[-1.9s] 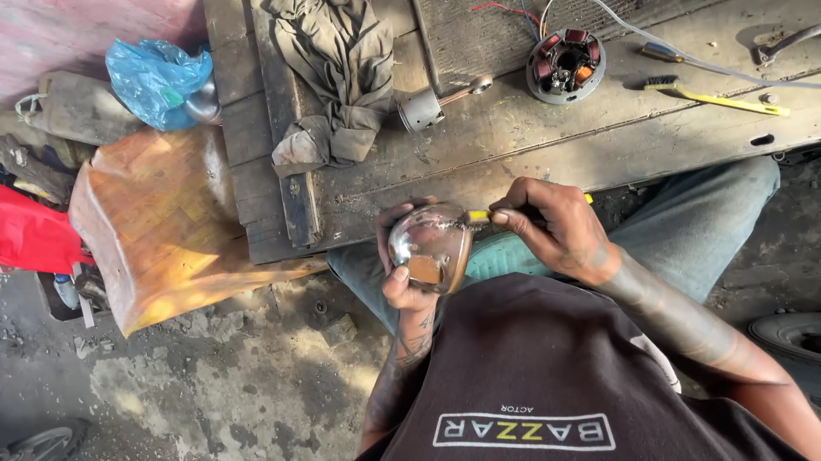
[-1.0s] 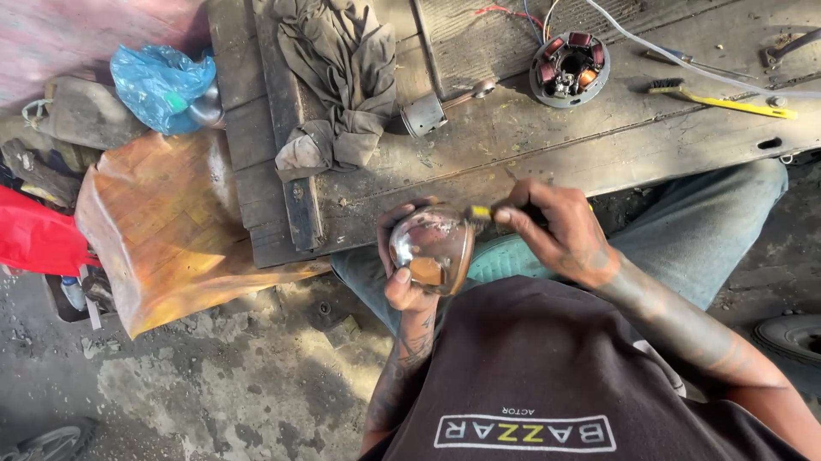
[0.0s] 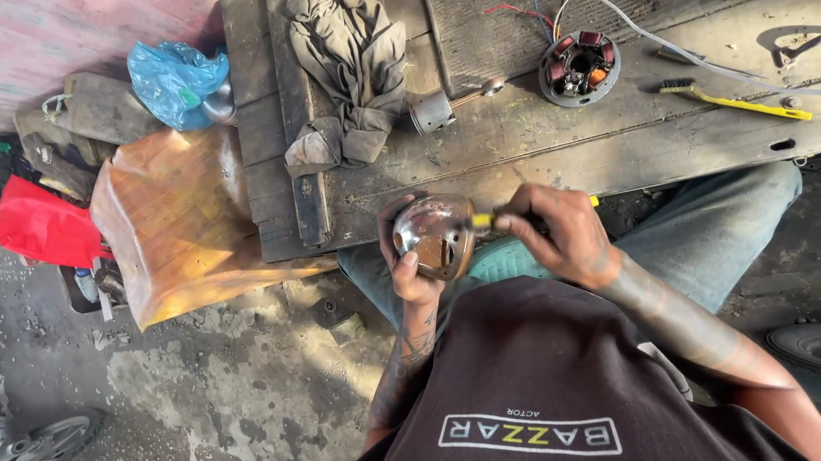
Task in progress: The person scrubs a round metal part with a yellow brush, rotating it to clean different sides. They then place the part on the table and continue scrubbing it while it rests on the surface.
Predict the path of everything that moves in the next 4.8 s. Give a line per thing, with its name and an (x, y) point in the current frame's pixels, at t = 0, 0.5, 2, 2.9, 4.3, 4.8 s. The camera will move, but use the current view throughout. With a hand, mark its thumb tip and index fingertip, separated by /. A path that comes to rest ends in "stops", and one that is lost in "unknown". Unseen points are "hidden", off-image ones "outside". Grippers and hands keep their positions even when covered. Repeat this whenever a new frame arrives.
round chrome metal housing: (432, 237) (430, 252) (440, 261) (460, 260) (463, 250) (455, 250)
yellow-handled wire brush: (518, 216) (514, 213) (548, 212) (551, 215) (560, 205) (561, 209)
left hand: (409, 256)/(408, 202) (401, 282)/(405, 216) (418, 294)/(424, 220) (410, 280)/(454, 215) (439, 250)/(453, 205) (427, 251)/(440, 206)
right hand: (499, 220)/(508, 223) (493, 207)/(508, 214) (527, 238)/(525, 224) (537, 240)/(532, 229) (540, 243)/(537, 230) (548, 223)/(544, 216)

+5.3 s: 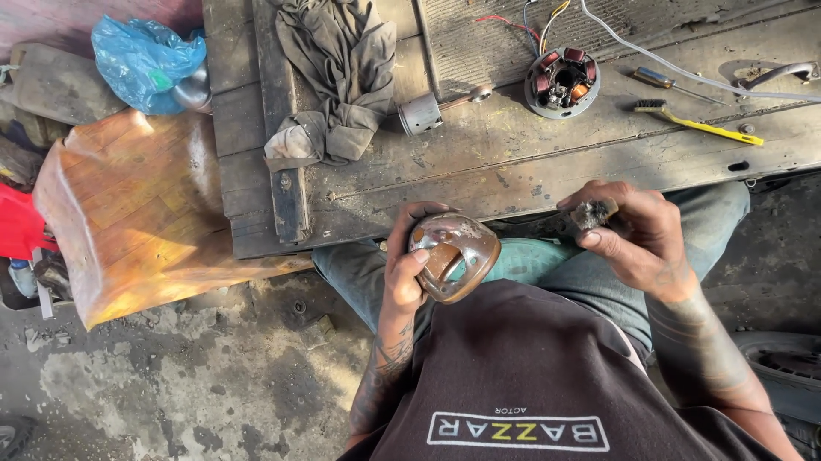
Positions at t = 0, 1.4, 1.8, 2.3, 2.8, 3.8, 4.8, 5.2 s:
round chrome metal housing: (453, 255) (482, 266) (486, 265) (486, 262) (480, 255) (481, 249) (470, 239) (462, 237)
yellow-handled wire brush: (593, 215) (544, 220) (544, 214) (554, 203) (555, 194) (584, 186) (577, 189) (578, 177)
left hand: (427, 252)/(443, 210) (480, 305)/(470, 217) (483, 306)/(471, 219) (483, 299)/(469, 215) (479, 287)/(463, 207) (489, 266)/(458, 204) (482, 248)/(447, 204) (480, 247)/(442, 204)
right hand: (582, 237)/(570, 207) (533, 196)/(540, 221) (531, 194)/(535, 219) (537, 200)/(542, 217) (536, 200)/(538, 212) (533, 214)/(545, 218) (507, 228)/(524, 231) (503, 216)/(521, 217)

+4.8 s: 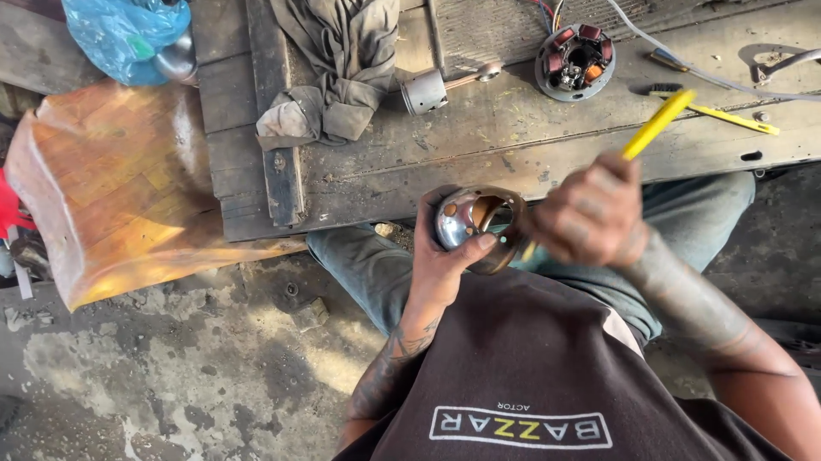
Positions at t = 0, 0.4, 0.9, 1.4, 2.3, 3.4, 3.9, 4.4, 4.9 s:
round chrome metal housing: (480, 228) (472, 225) (462, 222) (459, 219) (462, 214) (482, 230) (480, 224) (469, 222) (470, 226)
yellow-handled wire brush: (600, 178) (603, 165) (572, 175) (560, 179) (571, 155) (576, 180) (582, 190) (580, 167) (617, 115)
left hand: (494, 237)/(456, 190) (491, 236)/(450, 189) (477, 230)/(441, 187) (482, 231)/(439, 183) (473, 216)/(436, 181) (497, 232)/(469, 201) (488, 231)/(459, 197) (491, 230)/(448, 190) (473, 236)/(443, 189)
right hand: (524, 218)/(539, 220) (520, 205)/(538, 206) (507, 225)/(514, 227) (485, 236)/(510, 237) (505, 212)/(505, 207) (513, 234)/(514, 234) (504, 252)/(506, 252) (518, 227)/(514, 214) (542, 128)/(544, 131)

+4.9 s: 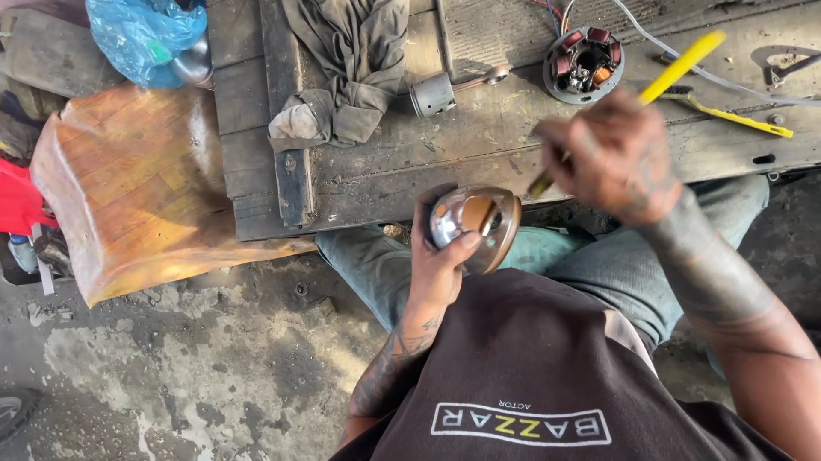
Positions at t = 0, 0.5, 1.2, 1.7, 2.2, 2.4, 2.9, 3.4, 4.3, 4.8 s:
round chrome metal housing: (475, 227) (491, 247) (489, 240) (496, 257) (506, 266) (502, 266) (455, 200) (481, 180) (481, 176) (482, 173)
yellow-handled wire brush: (621, 117) (588, 160) (610, 145) (585, 155) (571, 166) (570, 156) (595, 129) (545, 209) (516, 160) (521, 164)
left hand: (477, 236)/(448, 190) (484, 263)/(471, 190) (487, 251)/(465, 192) (485, 277)/(478, 203) (498, 309)/(490, 220) (494, 305)/(485, 221) (470, 216)/(427, 170) (504, 192)/(471, 157) (482, 155)/(473, 148) (479, 155)/(471, 146)
right hand: (546, 130)/(547, 133) (537, 161)/(547, 146) (547, 159)/(541, 154) (537, 166)/(540, 160) (520, 193)/(524, 185) (512, 182)/(508, 171) (604, 111)/(601, 100) (531, 190)/(530, 175) (514, 157)/(507, 150) (525, 162)/(515, 154)

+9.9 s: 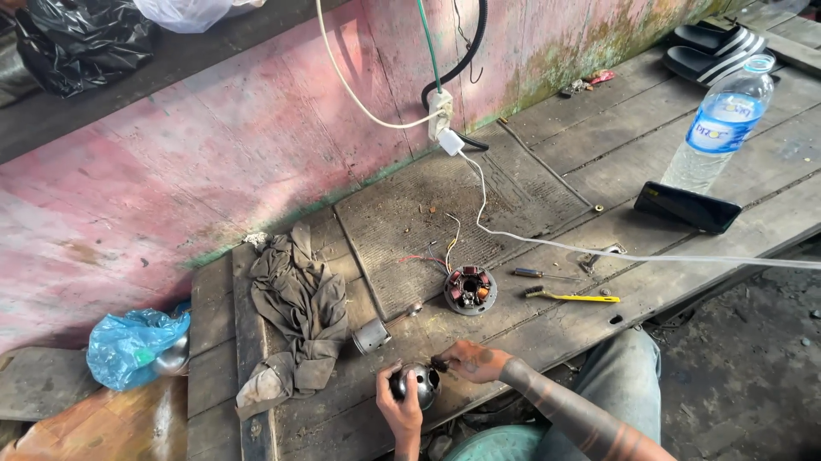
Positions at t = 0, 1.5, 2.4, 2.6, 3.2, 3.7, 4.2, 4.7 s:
yellow-handled wire brush: (445, 364) (451, 369) (448, 364) (461, 359) (471, 355) (473, 406) (463, 394) (459, 397)
left hand: (409, 372)/(402, 367) (413, 374)/(413, 360) (424, 363)/(417, 357) (427, 356)/(419, 347) (433, 374)/(401, 342) (427, 358)/(406, 351) stops
right hand: (449, 363)/(439, 358) (454, 371)/(435, 368) (445, 360)/(461, 366) (467, 374)/(451, 342) (482, 363)/(487, 358) (484, 426)/(472, 405) (468, 410)/(460, 384) (465, 421)/(458, 392)

